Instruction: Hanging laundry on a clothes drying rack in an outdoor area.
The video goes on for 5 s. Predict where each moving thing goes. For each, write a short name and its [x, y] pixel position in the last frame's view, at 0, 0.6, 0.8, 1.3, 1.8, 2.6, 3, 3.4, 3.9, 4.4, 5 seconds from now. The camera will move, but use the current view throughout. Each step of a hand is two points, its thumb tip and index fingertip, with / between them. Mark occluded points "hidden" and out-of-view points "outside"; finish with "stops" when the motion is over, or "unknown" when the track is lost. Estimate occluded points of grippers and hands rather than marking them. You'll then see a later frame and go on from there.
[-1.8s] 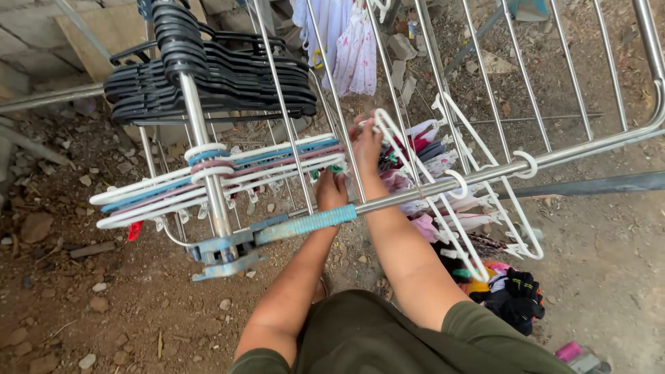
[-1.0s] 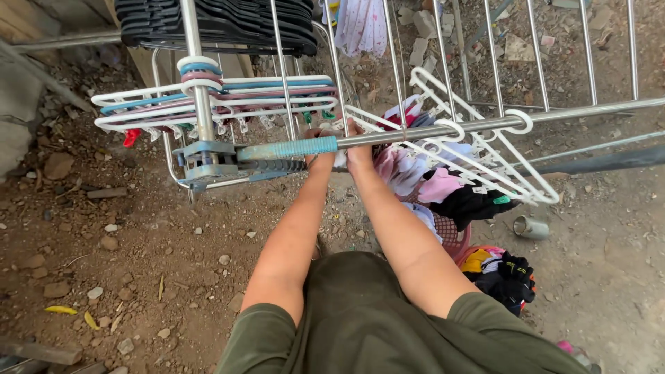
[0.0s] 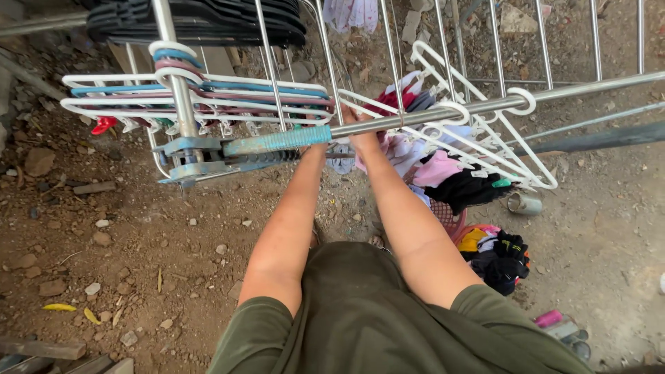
small blue-grey garment: [341, 159] [361, 168] [361, 168] [361, 168] [361, 168] [370, 179] [453, 322] [478, 341] outside outside outside
white clothespin: hidden hidden hidden hidden [358, 154] hidden hidden hidden hidden [408, 217] [424, 216]
white clip hanger with laundry: [434, 140] [430, 125] stops
left hand: [312, 109]/[318, 105] [350, 152]/[335, 131] [351, 184]/[343, 165] [354, 192]/[345, 178] [350, 187]/[348, 180] [345, 191]/[343, 185] [366, 215]/[366, 209] [387, 230]/[389, 223] [396, 276]/[408, 257] [405, 253]/[409, 246] [446, 245]/[444, 232]
right hand: [341, 103]/[334, 99] [358, 161]/[357, 148] [377, 187]/[372, 179] [370, 199]/[367, 196] [357, 176]/[358, 174] [368, 166]/[368, 162] [399, 223]/[401, 220] [414, 272]/[408, 266] [430, 283]/[429, 275] [441, 262]/[446, 259] [432, 250]/[443, 236]

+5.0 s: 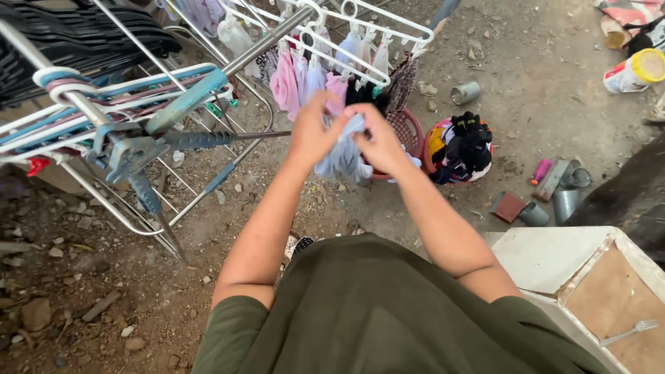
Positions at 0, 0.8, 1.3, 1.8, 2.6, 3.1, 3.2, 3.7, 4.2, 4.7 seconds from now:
small blue-grey garment: [343, 154] [333, 127] [335, 163] [344, 154] [345, 161] [369, 198] [375, 191] [457, 168] [568, 195] [603, 245]
white clothespin: [336, 117] [349, 96] [343, 124] [383, 108] [380, 143] [378, 182] [394, 180] [521, 175] hidden hidden
left hand: [350, 116]/[344, 108] [329, 116]/[321, 110] [339, 148]/[329, 142] [344, 149]/[330, 148] [338, 143]/[333, 138] [360, 205]/[363, 170] [369, 204]/[372, 173] [425, 175]/[426, 160] [593, 190]/[600, 181] [566, 191]/[560, 177]
right hand: [353, 135]/[349, 113] [375, 108]/[384, 96] [348, 162]/[349, 128] [375, 121]/[373, 115] [372, 148]/[367, 140] [372, 185]/[373, 177] [389, 182]/[390, 174] [532, 169]/[530, 167] [617, 200]/[598, 193] [631, 245]/outside

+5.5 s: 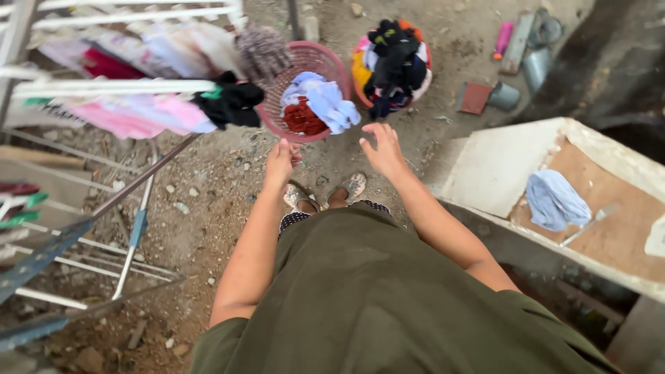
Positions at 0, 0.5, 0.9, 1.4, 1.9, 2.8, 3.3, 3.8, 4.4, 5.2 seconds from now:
pale blue sock: [330, 105] [330, 105] [330, 105] [330, 105] [328, 80] [320, 81] [284, 59] [281, 59] [297, 93] [285, 103]
left hand: [287, 141]/[297, 147] [260, 159]/[261, 157] [272, 159]/[274, 159] [297, 146]/[302, 147] [307, 145]/[311, 148] [300, 138]/[302, 138] [283, 82]/[282, 83] [298, 67]/[300, 50] [303, 86]/[294, 63] [286, 77]/[298, 80]
right hand: [362, 141]/[364, 129] [297, 163]/[297, 154] [325, 144]/[325, 143] [339, 101]/[347, 96] [339, 107]/[348, 100] [332, 76]/[335, 75] [304, 43]/[300, 39] [323, 89]/[321, 85] [297, 75]/[290, 45] [297, 87]/[294, 68]

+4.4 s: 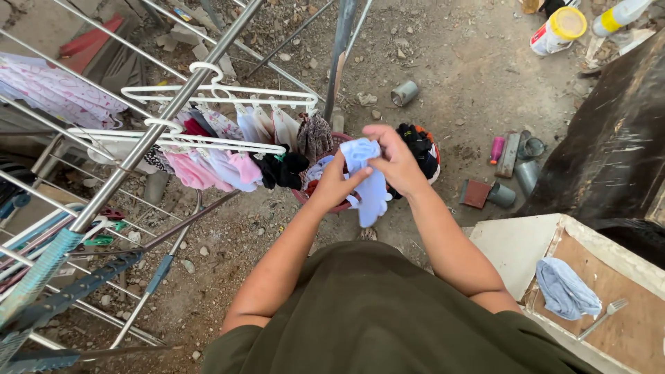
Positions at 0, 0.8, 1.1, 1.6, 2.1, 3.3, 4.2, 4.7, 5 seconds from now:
pale blue sock: [365, 177] [348, 181] [335, 175] [340, 180] [364, 171] [356, 154] [347, 138] [364, 144] [373, 141]
left hand: [369, 171]/[361, 150] [347, 161]/[355, 164] [334, 161]/[339, 162] [321, 161]/[339, 163] [337, 166]/[349, 172] [337, 151]/[339, 147] [311, 134]/[318, 133] [348, 167]/[345, 161] [337, 161]/[335, 157]
right hand: [368, 161]/[367, 136] [369, 172]/[369, 156] [346, 209]/[348, 185] [365, 187]/[355, 174] [410, 139]/[402, 134] [364, 153]/[362, 142] [361, 135]/[356, 129] [384, 138]/[374, 136] [413, 125]/[405, 118]

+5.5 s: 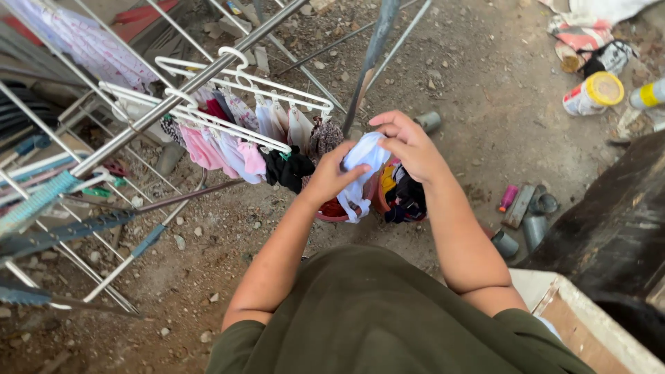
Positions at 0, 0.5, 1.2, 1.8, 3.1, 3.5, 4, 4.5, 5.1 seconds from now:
pale blue sock: [365, 158] [310, 154] [315, 111] [321, 91] [329, 99] [331, 83] [331, 106] [321, 112] [321, 112]
left hand: [368, 171]/[360, 150] [292, 119]/[297, 113] [309, 103]/[316, 94] [324, 110]/[312, 87] [321, 96]/[318, 87] [334, 101]/[319, 95] [324, 111]/[314, 105] [354, 195]/[349, 190] [360, 216]/[356, 213]
right hand: [380, 145]/[372, 125] [333, 84]/[329, 77] [314, 79]/[308, 82] [323, 67]/[320, 63] [335, 78]/[336, 83] [343, 69]/[339, 54] [351, 81]/[351, 80] [381, 172]/[379, 173] [367, 204]/[382, 191]

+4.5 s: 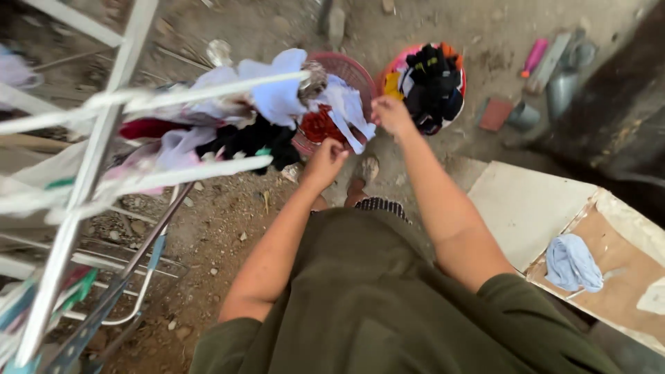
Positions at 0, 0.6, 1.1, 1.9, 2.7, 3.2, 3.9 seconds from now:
pale blue sock: [347, 110] [347, 110] [354, 115] [360, 118] [309, 113] [303, 118] [273, 145]
left hand: [346, 154]/[338, 148] [358, 159]/[353, 155] [352, 156]/[349, 155] [366, 136]/[370, 114] [320, 193]/[297, 169] [256, 211]/[257, 195] [212, 193]/[241, 182]
right hand: [372, 104]/[371, 105] [363, 136]/[378, 114] [367, 142]/[369, 138] [394, 161]/[393, 150] [278, 188]/[266, 162] [326, 108]/[326, 84] [259, 211]/[251, 200]

